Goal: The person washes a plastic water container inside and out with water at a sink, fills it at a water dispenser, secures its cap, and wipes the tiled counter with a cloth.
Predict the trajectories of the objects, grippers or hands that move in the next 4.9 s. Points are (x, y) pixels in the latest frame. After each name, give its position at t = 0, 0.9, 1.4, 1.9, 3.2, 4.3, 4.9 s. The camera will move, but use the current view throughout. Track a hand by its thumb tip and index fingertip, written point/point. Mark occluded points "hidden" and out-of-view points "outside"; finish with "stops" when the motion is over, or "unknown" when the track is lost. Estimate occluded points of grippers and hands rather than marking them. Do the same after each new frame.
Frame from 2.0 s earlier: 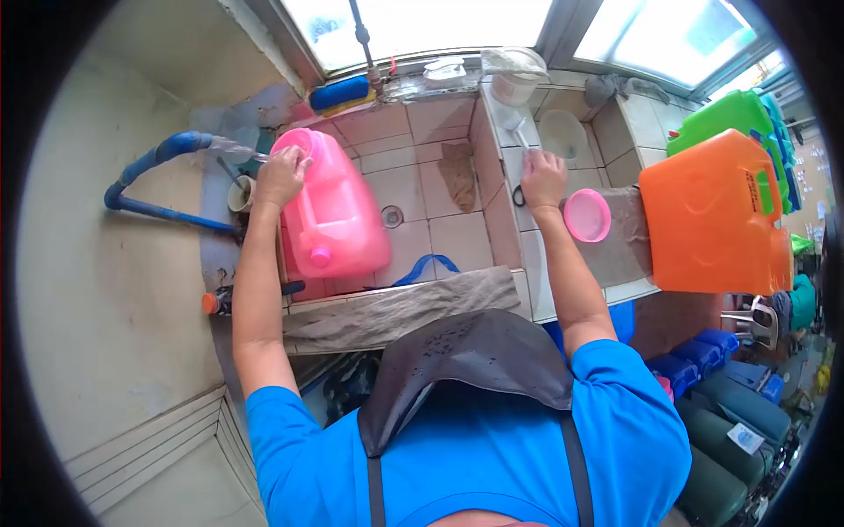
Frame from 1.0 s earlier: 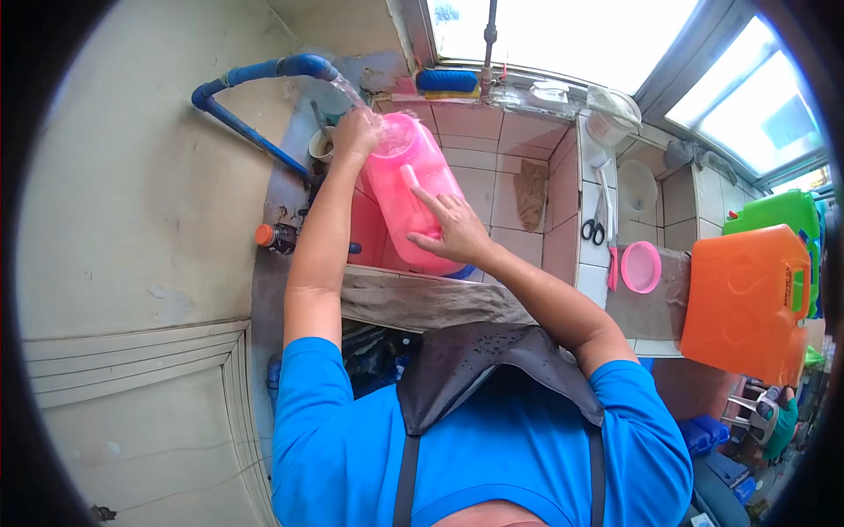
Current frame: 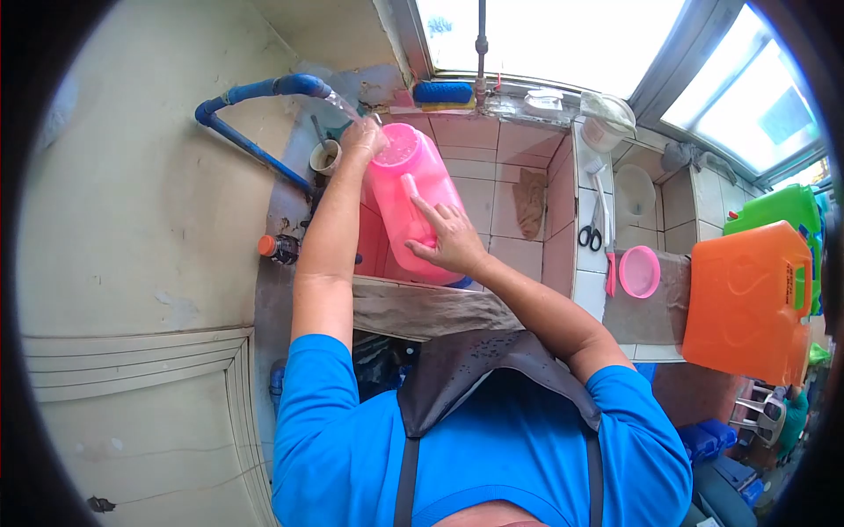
pink plastic water container: (415, 207) (416, 206) (416, 206) (417, 219) (410, 202) (421, 189) (463, 186)
clear plastic inner lid: (394, 146) (393, 145) (392, 145) (386, 132) (644, 270) stops
left hand: (378, 129)/(369, 130) (377, 130)/(367, 128) (376, 131)/(366, 131) (373, 124)/(364, 116) (408, 140)/(401, 129) (392, 136)/(379, 135) (444, 155)/(428, 151)
right hand: (414, 243)/(417, 194) (414, 243)/(417, 194) (414, 243)/(417, 195) (402, 188)/(408, 142) (655, 252)/(670, 250) (506, 265)/(515, 269) (527, 214)/(506, 235)

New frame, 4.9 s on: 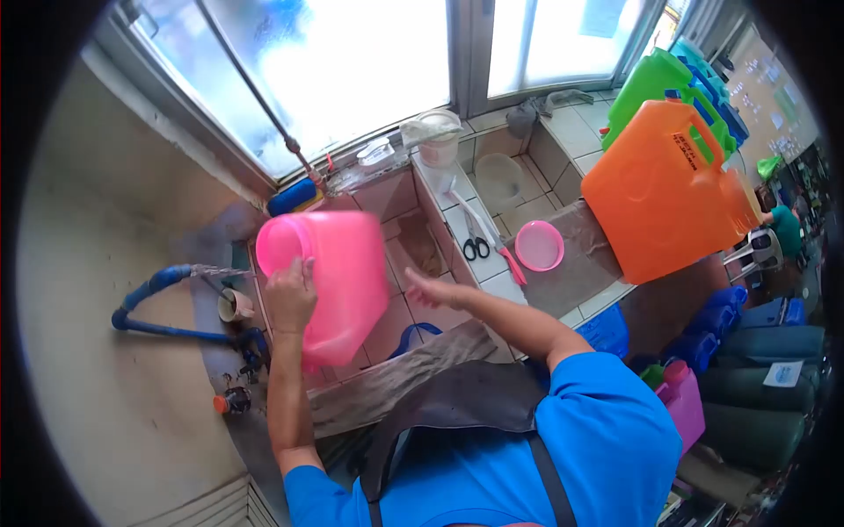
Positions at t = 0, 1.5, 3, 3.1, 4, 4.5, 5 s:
pink plastic water container: (335, 279) (312, 251) (326, 296) (325, 295) (338, 271) (334, 279) (309, 305)
left hand: (304, 264)/(293, 266) (296, 288)/(311, 270) (328, 268)/(321, 260) (329, 269)/(323, 257) (276, 268)/(270, 253) (296, 262)/(279, 257) (307, 287)/(299, 307)
right hand: (406, 265)/(405, 290) (306, 90)/(286, 144) (430, 319)/(442, 313) (431, 319)/(443, 313) (430, 314)/(440, 309) (355, 274)/(357, 232) (330, 271)/(328, 237)

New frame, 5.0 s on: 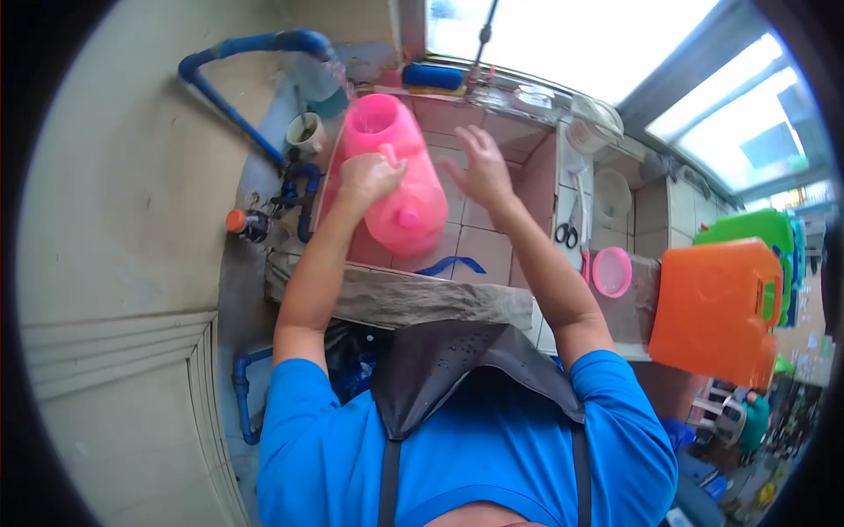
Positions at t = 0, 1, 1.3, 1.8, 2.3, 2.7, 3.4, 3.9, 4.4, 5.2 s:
pink plastic water container: (396, 178) (386, 179) (387, 174) (387, 170) (387, 166) (390, 169) (454, 149) (440, 187) (491, 157) (528, 162)
left hand: (409, 161)/(382, 174) (393, 116)/(378, 113) (378, 131)/(366, 132) (377, 125)/(366, 129) (378, 119)/(367, 121) (384, 118)/(374, 116) (371, 201)/(375, 180) (338, 148)/(348, 145) (404, 135)/(419, 135) (461, 113)/(481, 118)
right hand: (445, 162)/(464, 132) (501, 273)/(509, 278) (500, 273)/(508, 278) (500, 273)/(507, 277) (499, 273)/(507, 279) (507, 259)/(496, 271) (598, 171)/(575, 147) (546, 159)/(542, 177) (633, 90)/(595, 90) (610, 262)/(621, 261)

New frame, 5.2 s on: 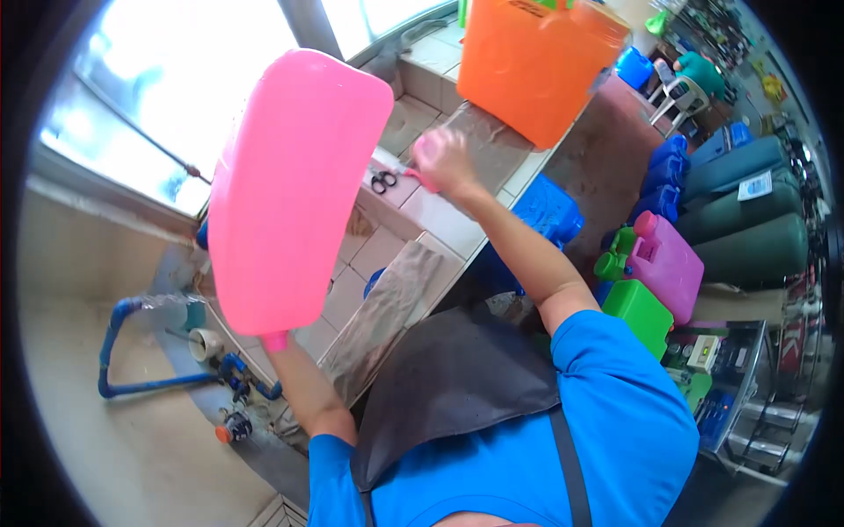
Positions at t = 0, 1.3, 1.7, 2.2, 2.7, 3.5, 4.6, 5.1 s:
pink plastic water container: (293, 191) (510, 92) (510, 92) (510, 92) (510, 92) (510, 92) (512, 97) (484, 95)
pink screw cap: (429, 149) (438, 168) (390, 57) outside outside outside outside outside
left hand: (214, 236)/(231, 219) (476, 120)/(486, 80) (379, 39)/(379, 16) outside outside outside (491, 19)/outside (460, 24)/(429, 18)
right hand: (415, 154)/(424, 142) (483, 180)/(485, 174) (494, 168)/(493, 144) (562, 250)/(558, 249) (604, 225)/(601, 225) (596, 217)/(593, 217) (615, 214)/(616, 212) (606, 181)/(605, 181)

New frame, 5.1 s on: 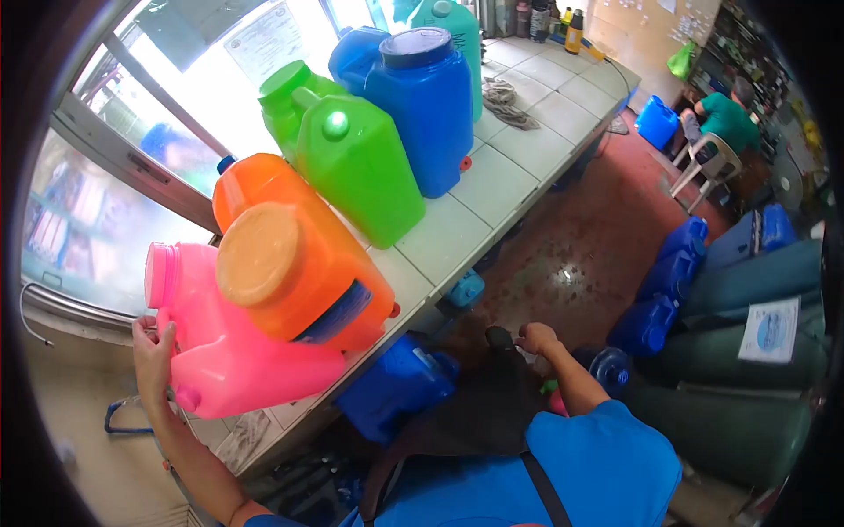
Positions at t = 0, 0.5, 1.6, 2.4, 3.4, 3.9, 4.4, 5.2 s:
pink plastic water container: (231, 345) (206, 341) outside outside (380, 518) (426, 491) (446, 488) (474, 418)
pink screw cap: (158, 275) (161, 266) outside outside outside (322, 506) (366, 492) (424, 357)
orange plastic water container: (297, 257) (297, 257) (278, 302) (223, 368) (185, 361) stops
green plastic water container: (350, 158) (350, 158) (350, 158) (350, 158) (312, 197) (277, 290) (260, 274) (260, 274)
blue plastic water container: (415, 105) (415, 105) (415, 105) (415, 105) (415, 105) (415, 105) (414, 103) (365, 191)
left hand: (166, 323)/(155, 318) (171, 322)/(175, 333) outside outside outside outside outside (527, 456)/(473, 465)
right hand: (515, 342)/(522, 336) (540, 201)/(545, 195) (215, 233)/(200, 241) (172, 327)/(157, 342) (255, 162)/(264, 168) (205, 290)/(223, 282) (360, 46)/(372, 40) (267, 149)/(278, 137)

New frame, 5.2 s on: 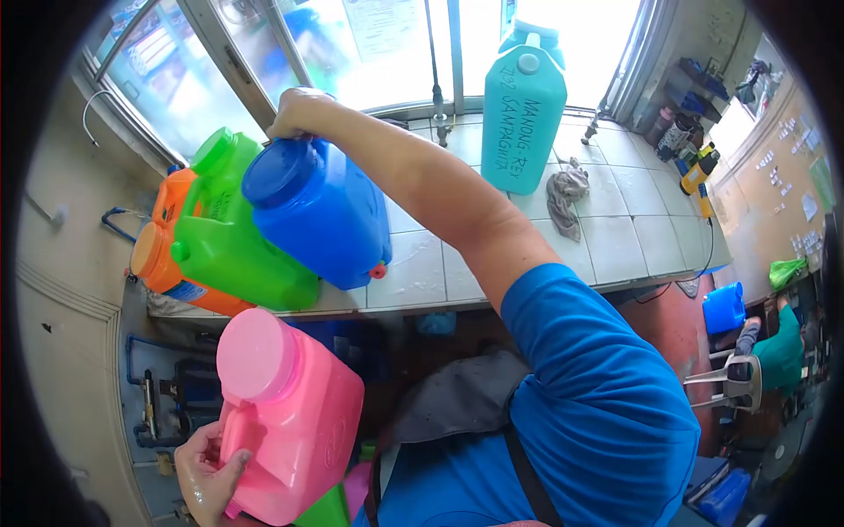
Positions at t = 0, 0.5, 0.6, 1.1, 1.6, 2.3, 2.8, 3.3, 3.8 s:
pink plastic water container: (290, 415) (422, 356) (442, 334) (474, 270) (518, 170) (521, 153) (513, 150) (503, 162) (484, 159)
pink screw cap: (255, 353) (377, 282) (401, 262) (453, 196) (521, 100) (509, 98) (511, 80) (510, 78) (506, 181)
blue plastic water container: (323, 211) (368, 150) stops
teal plastic water container: (522, 112) (530, 108) (536, 107) (580, 126) (651, 139) (599, 99) (555, 71) stops
left hand: (248, 455)/(227, 428) (371, 411)/(333, 375) (398, 390)/(351, 351) (421, 300)/(383, 256) (473, 159)/(458, 131) (468, 127)/(460, 107) (470, 124)/(453, 103) (470, 125)/(451, 111) (441, 140)/(419, 135)
right hand: (278, 132)/(300, 121) (499, 70)/(527, 43) (509, 74)/(535, 46) (573, 121)/(574, 72) (682, 155)/(676, 107) (640, 116)/(615, 72) (555, 89)/(529, 33) (543, 115)/(491, 69) (503, 168)/(498, 161)

